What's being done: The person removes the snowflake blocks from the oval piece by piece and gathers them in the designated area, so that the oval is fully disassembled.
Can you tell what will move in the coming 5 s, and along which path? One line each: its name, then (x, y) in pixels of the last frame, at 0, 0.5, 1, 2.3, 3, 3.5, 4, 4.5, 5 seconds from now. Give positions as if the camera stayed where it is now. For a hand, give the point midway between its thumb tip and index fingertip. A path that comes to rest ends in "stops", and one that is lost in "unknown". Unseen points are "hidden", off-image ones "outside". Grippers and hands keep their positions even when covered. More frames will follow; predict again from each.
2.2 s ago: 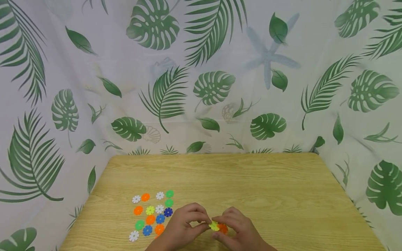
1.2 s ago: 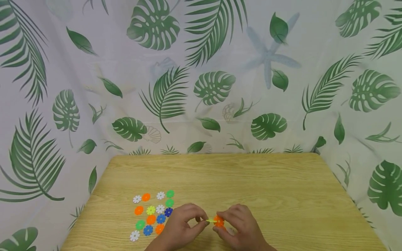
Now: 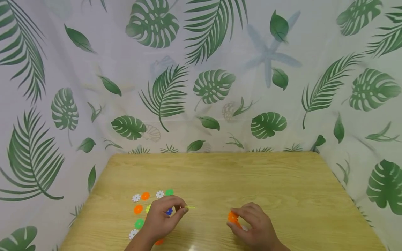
yellow snowflake block: (190, 207) (191, 210) (187, 210) (180, 212) (172, 216) (170, 219) stops
orange snowflake block: (233, 218) (229, 219) (228, 221) (228, 221) (227, 221) (226, 222) (227, 222) (226, 223) (224, 222)
orange snowflake block: (238, 224) (234, 226) (233, 227) (233, 228) (233, 227) stops
left hand: (195, 203) (195, 203) (192, 203) (186, 203) (180, 207) (176, 210) (175, 209) (181, 206) (190, 207)
right hand: (233, 210) (230, 211) (229, 213) (229, 214) (227, 213) stops

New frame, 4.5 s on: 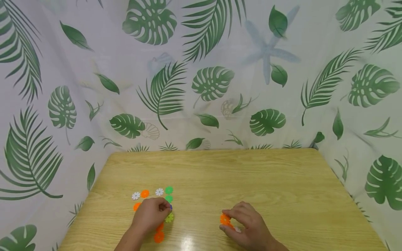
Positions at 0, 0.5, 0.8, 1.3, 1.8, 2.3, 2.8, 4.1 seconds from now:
orange snowflake block: (225, 220) (223, 219) (221, 219) (215, 224) (212, 225) (210, 227) (208, 223) (207, 222)
orange snowflake block: (231, 227) (229, 226) (227, 226) (221, 229) (217, 230) (215, 231) (215, 227) (213, 224)
white snowflake block: (237, 229) (236, 230) (234, 230) hidden hidden hidden (222, 231) hidden
left hand: (181, 204) (190, 204) (195, 207) (206, 211) (214, 214) (214, 217) (212, 214) (209, 213)
right hand: (226, 212) (224, 211) (221, 212) (217, 217) (216, 217) (214, 218) (214, 218) (215, 215)

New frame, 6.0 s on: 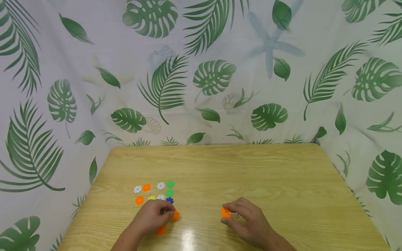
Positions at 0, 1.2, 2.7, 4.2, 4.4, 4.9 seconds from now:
orange snowflake block: (225, 213) (224, 215) (217, 217) (207, 218) (205, 217) (204, 216)
white snowflake block: (234, 216) (233, 218) (225, 219) (215, 219) (213, 217) (213, 216)
left hand: (183, 206) (181, 211) (203, 209) (210, 210) stops
right hand: (227, 207) (225, 209) (219, 212) (213, 211) stops

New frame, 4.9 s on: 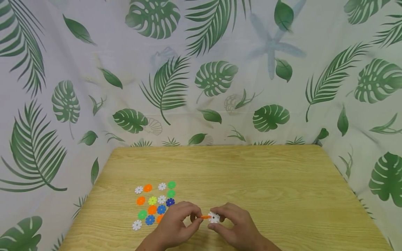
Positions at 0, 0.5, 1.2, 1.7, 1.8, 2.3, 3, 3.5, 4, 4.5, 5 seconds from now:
orange snowflake block: (205, 218) (206, 219) (206, 221) (206, 220) (207, 219) (208, 220) (182, 207) (164, 215) (151, 227) (147, 234) (147, 234)
white snowflake block: (214, 218) (214, 219) (214, 222) (214, 221) (215, 220) (217, 220) (235, 215) (224, 209) (208, 210) (188, 208) (180, 204)
left hand: (208, 211) (208, 212) (208, 214) (208, 213) (209, 212) (212, 212) (187, 204) (172, 209) (160, 216) (157, 224) (156, 223)
right hand: (216, 211) (217, 212) (217, 215) (217, 215) (217, 213) (218, 213) (234, 211) (225, 204) (212, 204) (194, 201) (187, 197)

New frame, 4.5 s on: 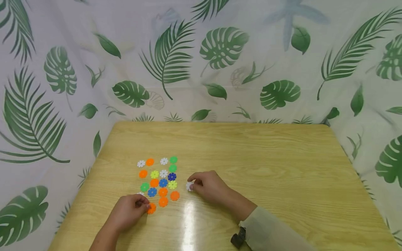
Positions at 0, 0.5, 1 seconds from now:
white snowflake block: (190, 185) (182, 181) (180, 181)
right hand: (196, 179) (189, 175) (188, 175)

